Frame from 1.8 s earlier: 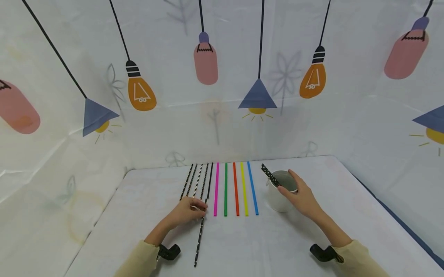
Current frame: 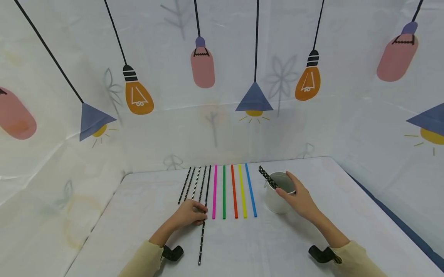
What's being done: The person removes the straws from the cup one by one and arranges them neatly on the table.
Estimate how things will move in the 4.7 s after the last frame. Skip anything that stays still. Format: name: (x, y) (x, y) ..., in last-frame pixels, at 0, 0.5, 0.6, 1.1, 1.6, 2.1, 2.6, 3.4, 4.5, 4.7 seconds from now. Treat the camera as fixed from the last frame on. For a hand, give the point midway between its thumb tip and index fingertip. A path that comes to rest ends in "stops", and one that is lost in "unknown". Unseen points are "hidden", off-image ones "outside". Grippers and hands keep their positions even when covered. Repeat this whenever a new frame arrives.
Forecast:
black patterned paper straw: hidden hidden hidden hidden hidden hidden (271, 181) (255, 168) (218, 190) (208, 195)
left hand: (207, 217) (205, 209) (207, 205) (236, 190) (257, 182) (268, 179) (269, 176) (247, 156) (216, 169) (209, 173)

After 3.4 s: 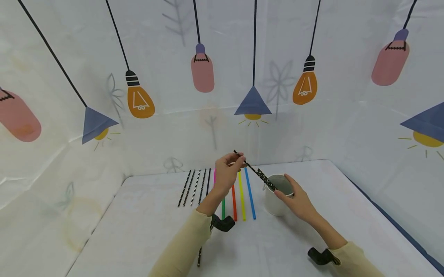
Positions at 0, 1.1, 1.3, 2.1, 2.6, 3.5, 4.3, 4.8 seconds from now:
black patterned paper straw: (254, 170) (214, 193) (204, 191) (195, 216) (194, 224) stops
left hand: (246, 158) (215, 170) (209, 175) (199, 204) (197, 214) stops

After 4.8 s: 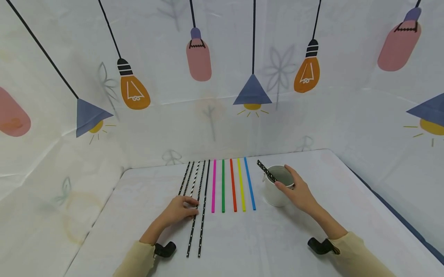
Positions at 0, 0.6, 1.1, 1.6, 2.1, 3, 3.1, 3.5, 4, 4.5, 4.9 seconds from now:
black patterned paper straw: hidden hidden hidden hidden hidden (271, 177) (269, 174) (261, 166) (241, 170) (222, 180) (213, 190)
left hand: (198, 210) (210, 190) (236, 179) (256, 175) (266, 174) (268, 168) (266, 167) (255, 158) (237, 158) (221, 166) (212, 175)

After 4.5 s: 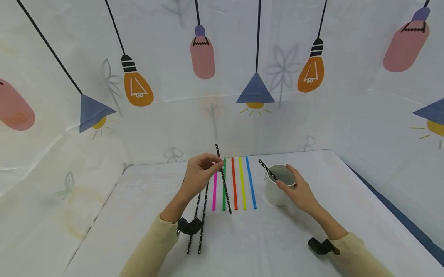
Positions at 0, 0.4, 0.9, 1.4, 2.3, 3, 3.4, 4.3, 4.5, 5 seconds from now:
black patterned paper straw: (223, 178) (214, 189) (200, 206) (190, 219) (184, 230) (183, 227) (183, 226) (186, 224) stops
left hand: (223, 164) (214, 173) (202, 189) (195, 203) (189, 214) (190, 214) (191, 214) (191, 212) (191, 212) (188, 208)

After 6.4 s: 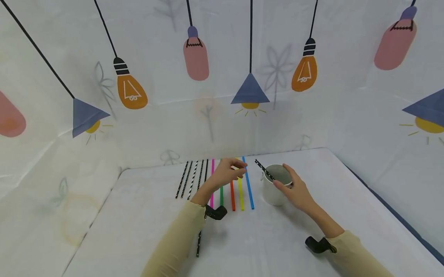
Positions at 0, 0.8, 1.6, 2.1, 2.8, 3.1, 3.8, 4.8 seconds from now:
black paper straw with white marks: hidden (267, 176) (254, 162) (234, 159) (211, 179) (206, 189) (186, 212) (166, 229)
left hand: (248, 170) (268, 170) (242, 150) (225, 142) (207, 156) (204, 166) (187, 189) (173, 206)

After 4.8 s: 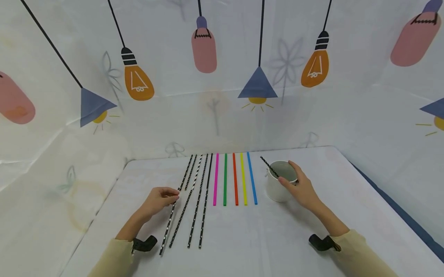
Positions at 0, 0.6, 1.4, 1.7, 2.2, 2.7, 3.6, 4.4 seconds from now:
left hand: (178, 198) (181, 202) (184, 202) (184, 202) (184, 201) (184, 206) (188, 211) (207, 182)

